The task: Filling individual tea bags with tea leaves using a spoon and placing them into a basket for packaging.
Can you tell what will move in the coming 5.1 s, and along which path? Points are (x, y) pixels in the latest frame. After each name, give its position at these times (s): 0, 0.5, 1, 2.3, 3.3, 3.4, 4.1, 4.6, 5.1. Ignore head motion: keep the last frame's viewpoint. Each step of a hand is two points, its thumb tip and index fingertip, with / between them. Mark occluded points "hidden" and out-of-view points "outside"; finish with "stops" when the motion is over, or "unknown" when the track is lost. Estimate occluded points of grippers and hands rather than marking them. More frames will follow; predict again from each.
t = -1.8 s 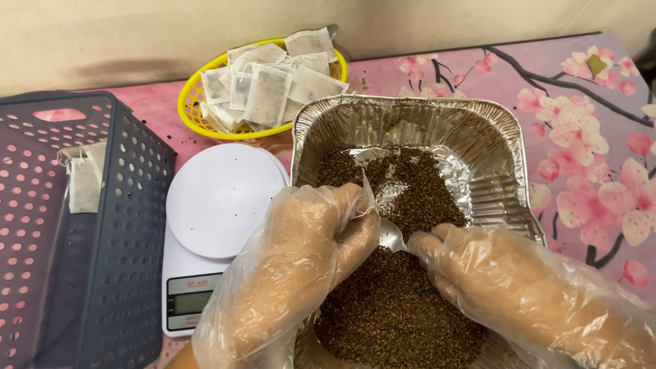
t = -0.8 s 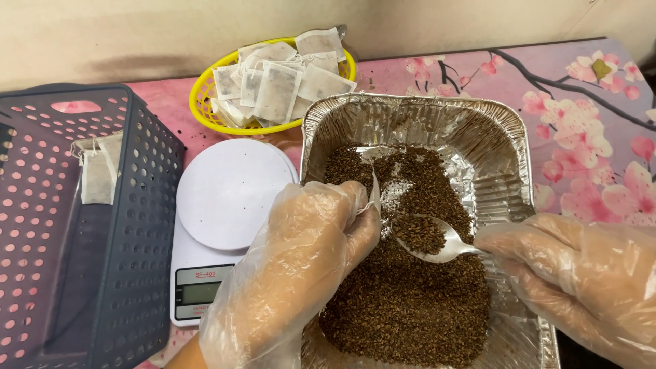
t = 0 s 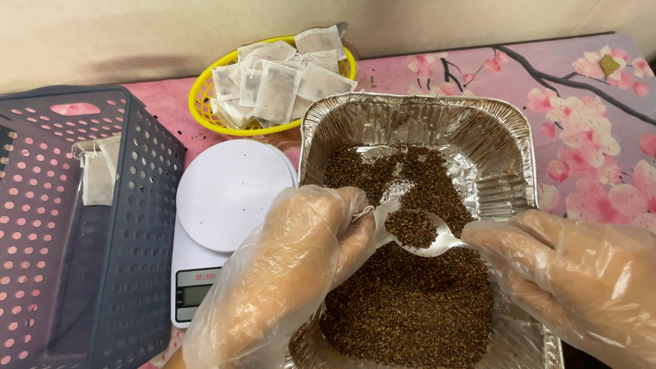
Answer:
metal spoon: (458, 243) (430, 254) (432, 251) hidden hidden hidden hidden hidden (429, 257)
white drawstring tea bag: (381, 220) (380, 215) (397, 213) (393, 231) (400, 251) (402, 252) (407, 251) (399, 248) (391, 239)
left hand: (389, 215)/(340, 246) (373, 219)/(353, 252) (388, 226)/(392, 253) (398, 246)/(391, 263) (389, 265)/(400, 210) (395, 257)/(386, 243) (399, 217)/(399, 254) (402, 265)/(386, 268) (386, 256)/(388, 249)
right hand: (526, 266)/(475, 222) (467, 268)/(448, 258) (391, 263)/(394, 184) (417, 258)/(406, 234) (425, 257)/(411, 246) (419, 257)/(430, 255) (429, 261)/(406, 248) (450, 265)/(441, 249) (428, 268)/(441, 261)

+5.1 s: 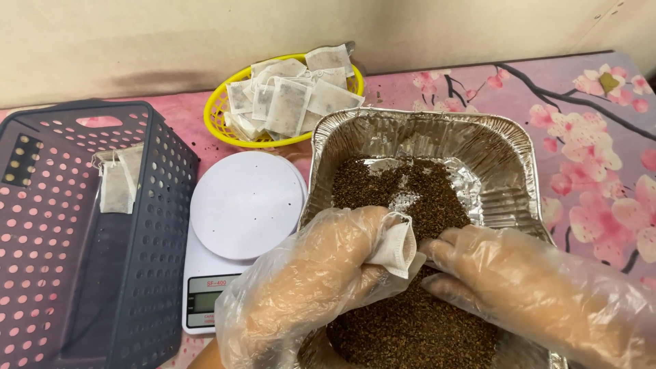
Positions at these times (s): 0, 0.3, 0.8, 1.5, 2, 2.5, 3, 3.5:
metal spoon: (430, 264) (425, 248) (491, 232) (480, 252) (466, 235) (464, 240) (474, 242) (460, 249)
left hand: (389, 262)/(391, 255) (388, 263)/(397, 261) (387, 253)/(374, 253) (401, 265)/(380, 247) (404, 255)/(391, 255) (393, 212)/(366, 253) (391, 260)/(385, 259) (390, 257)/(384, 254)
right hand: (430, 276)/(443, 268) (457, 266)/(426, 237) (524, 267)/(483, 225) (467, 264)/(483, 241) (475, 215)/(556, 257) (499, 239)/(567, 272) (488, 229)/(575, 259) (475, 242)/(545, 273)

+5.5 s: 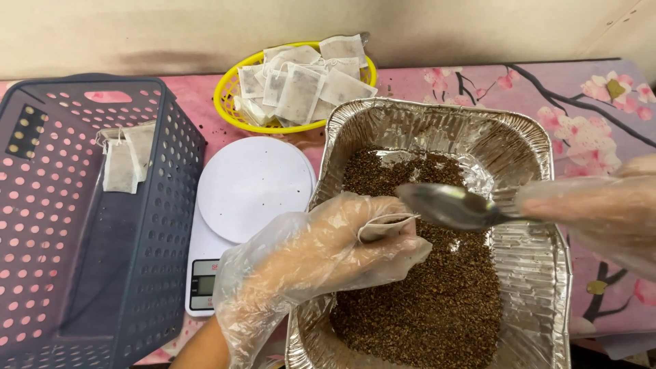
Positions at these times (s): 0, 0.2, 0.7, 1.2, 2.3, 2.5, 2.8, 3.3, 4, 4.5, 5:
metal spoon: (504, 215) (505, 207) (514, 177) (454, 225) (450, 246) (439, 250) (442, 242) stops
white drawstring tea bag: (384, 228) (382, 230) (386, 228) (390, 229) (377, 226) (361, 215) (377, 218) (421, 189) (421, 192) (404, 212) (401, 205)
left hand: (416, 244)/(419, 237) (422, 249)/(392, 261) (413, 244)/(381, 245) (412, 245)/(399, 248) (385, 202)/(388, 207) (382, 197)/(429, 225) (357, 185)/(414, 154) (400, 206)/(429, 184) (384, 201)/(394, 194) (403, 210)/(406, 210) (396, 202)/(396, 211)
right hand: (541, 203)/(511, 173) (591, 195)/(540, 185) (528, 170)/(550, 210) (479, 231)/(485, 234) (487, 228)/(469, 235) (465, 239)/(448, 246) (440, 247)/(420, 222) (441, 217)/(430, 201) (458, 188)/(458, 180) (418, 227)/(405, 210) (422, 222)/(409, 212)

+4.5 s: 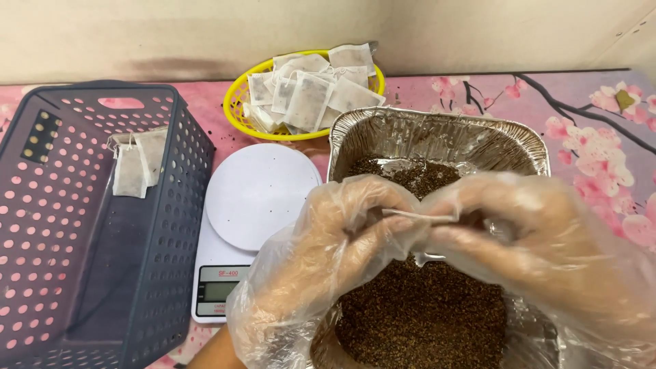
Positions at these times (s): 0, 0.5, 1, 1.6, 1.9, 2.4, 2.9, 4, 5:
white drawstring tea bag: (418, 223) (415, 216) (423, 216) (363, 216) (280, 251) (167, 133) (176, 152) (144, 145) (153, 139)
left hand: (419, 222)/(420, 221) (413, 214)/(411, 223) (422, 219)/(420, 230) (342, 249)/(366, 228) (192, 291)/(202, 283) (35, 258)/outside (100, 195)/(97, 208) (213, 259)/(223, 187) (181, 170)/(210, 157)
right hand: (432, 238)/(418, 221) (436, 233)/(422, 223) (445, 223)/(446, 198) (399, 215)/(400, 199) (338, 221)/(332, 213) (184, 120)/(202, 120) (186, 135)/(202, 138) (146, 109)/(159, 119) (313, 81)/(324, 65)

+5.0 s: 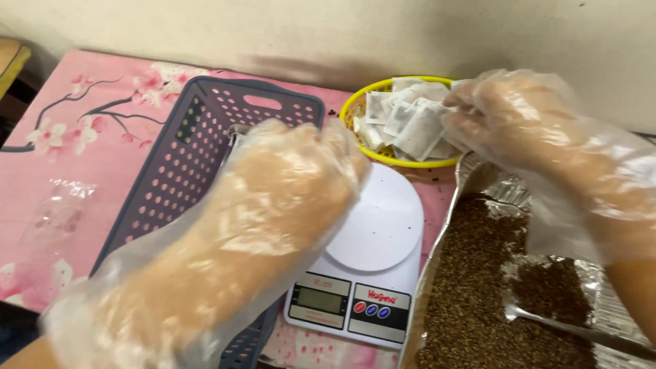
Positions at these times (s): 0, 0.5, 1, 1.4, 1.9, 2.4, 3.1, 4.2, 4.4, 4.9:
white drawstring tea bag: (422, 130) (435, 119) (511, 187) (544, 257) (569, 292) (566, 310) (563, 303) (539, 300) (538, 299) (531, 299)
left hand: (308, 185)/(337, 178) (359, 180)/(375, 183) (399, 221)/(443, 211) (476, 209)/(475, 191) (579, 338)/(576, 328) (572, 343)/(570, 353) (583, 316)/(569, 326) (537, 313)/(541, 319) (531, 315)/(533, 320) (530, 316)/(526, 326)
right hand: (442, 117)/(451, 100) (448, 116)/(449, 103) (533, 219)/(527, 223) (565, 286)/(547, 286) (586, 333)/(565, 326) (550, 335)/(549, 336) (557, 315)/(541, 320) (539, 298)/(544, 322) (530, 300)/(552, 335) (531, 303)/(545, 332)

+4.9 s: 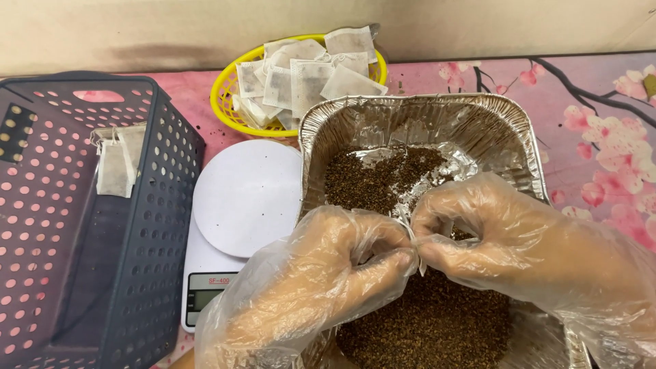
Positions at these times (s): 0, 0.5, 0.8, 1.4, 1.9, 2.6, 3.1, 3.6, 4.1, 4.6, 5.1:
white drawstring tea bag: (413, 242) (411, 230) (400, 216) (413, 227) (397, 217) (412, 270) (414, 265) (414, 269) (437, 233) (441, 214) (407, 260)
left hand: (404, 260)/(410, 272) (399, 262)/(400, 281) (396, 255)/(391, 276) (398, 256)/(399, 270) (405, 265)/(386, 280) (445, 310)/(437, 241) (448, 302)/(430, 284) (454, 317)/(436, 244) (429, 250)/(418, 211) (410, 248)/(408, 227) (426, 281)/(442, 200)
right hand: (414, 247)/(436, 274) (431, 234)/(439, 260) (440, 227)/(405, 219) (434, 255)/(418, 236) (449, 226)/(411, 230) (434, 278)/(428, 267) (452, 286)/(440, 279) (440, 278)/(406, 269) (444, 250)/(432, 234) (471, 209)/(460, 182) (424, 260)/(414, 210)

